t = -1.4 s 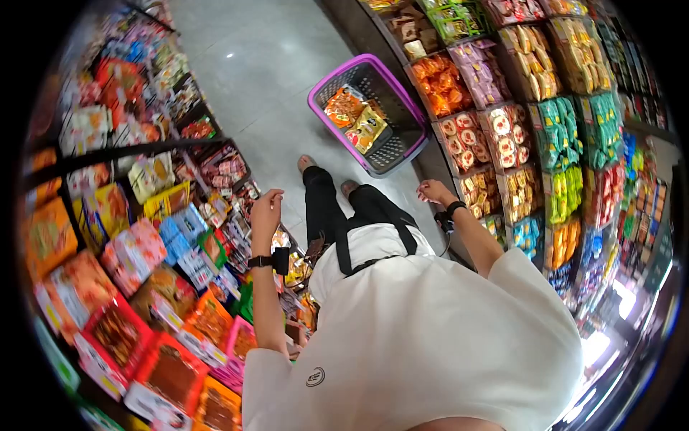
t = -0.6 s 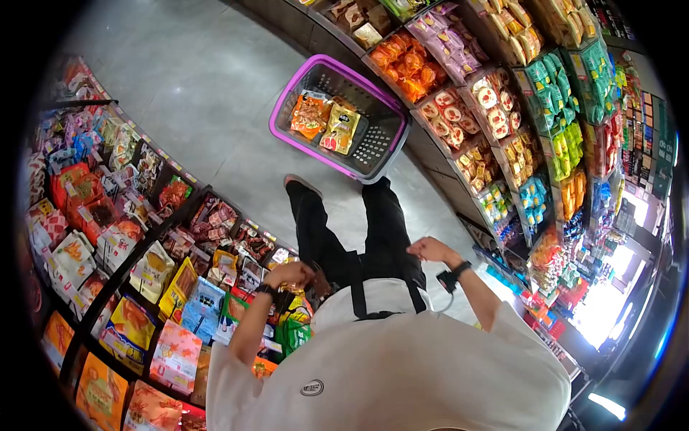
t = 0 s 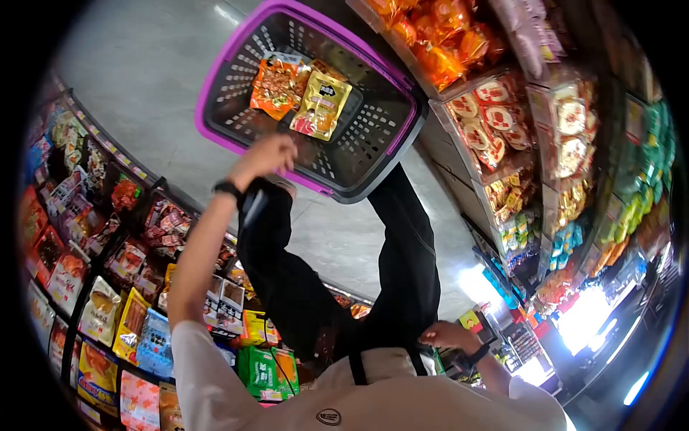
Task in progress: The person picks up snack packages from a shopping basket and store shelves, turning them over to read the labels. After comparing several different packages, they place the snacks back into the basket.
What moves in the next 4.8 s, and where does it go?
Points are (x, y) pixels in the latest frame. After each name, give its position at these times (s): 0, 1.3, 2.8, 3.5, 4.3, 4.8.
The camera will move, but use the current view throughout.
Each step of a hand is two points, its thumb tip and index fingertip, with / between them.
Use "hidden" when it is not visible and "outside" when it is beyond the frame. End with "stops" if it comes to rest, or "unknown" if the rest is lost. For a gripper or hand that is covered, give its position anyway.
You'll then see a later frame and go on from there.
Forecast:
yellow snack pouch: (321, 106) (334, 141) outside outside outside (198, 427)
left hand: (289, 150)/(294, 154) (317, 134)/(319, 119) outside outside outside outside
right hand: (421, 341)/(421, 338) (441, 333)/(443, 336) unknown

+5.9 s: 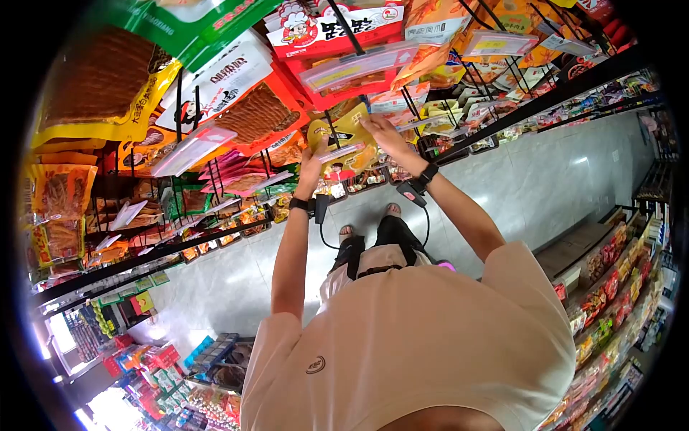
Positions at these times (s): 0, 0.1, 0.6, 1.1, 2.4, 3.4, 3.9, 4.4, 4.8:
yellow snack pouch: (341, 138) (340, 134) (333, 120) stops
left hand: (324, 137)/(330, 142) (320, 132)/(327, 137) (334, 164)/(332, 160) (336, 225)/(338, 223) (374, 289)/(369, 276) (435, 294)/(432, 293) (423, 273)/(433, 261) (420, 279)/(426, 267) (407, 287)/(411, 276)
right hand: (361, 120)/(362, 122) (366, 129)/(365, 123) (429, 204)/(430, 200) (399, 320)/(400, 318) (362, 322)/(352, 334) (338, 355)/(332, 359) stops

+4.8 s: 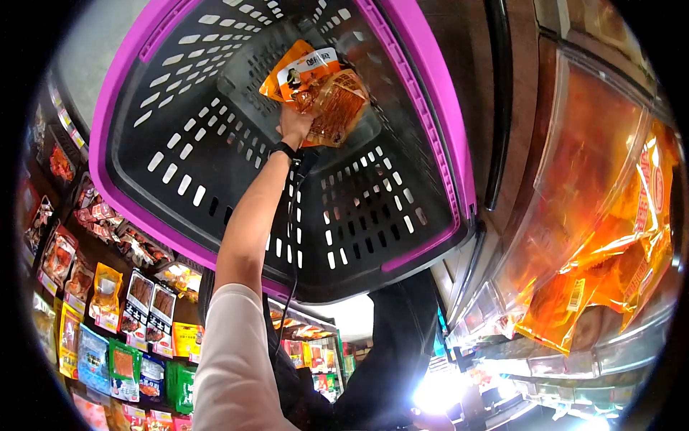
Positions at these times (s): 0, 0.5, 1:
bunch of orange snack packets: (320, 95) (299, 112) hidden
left hand: (320, 108)/(295, 95) (284, 114)/(273, 102) unknown
right hand: (401, 408)/(406, 407) (391, 420)/(399, 417) unknown

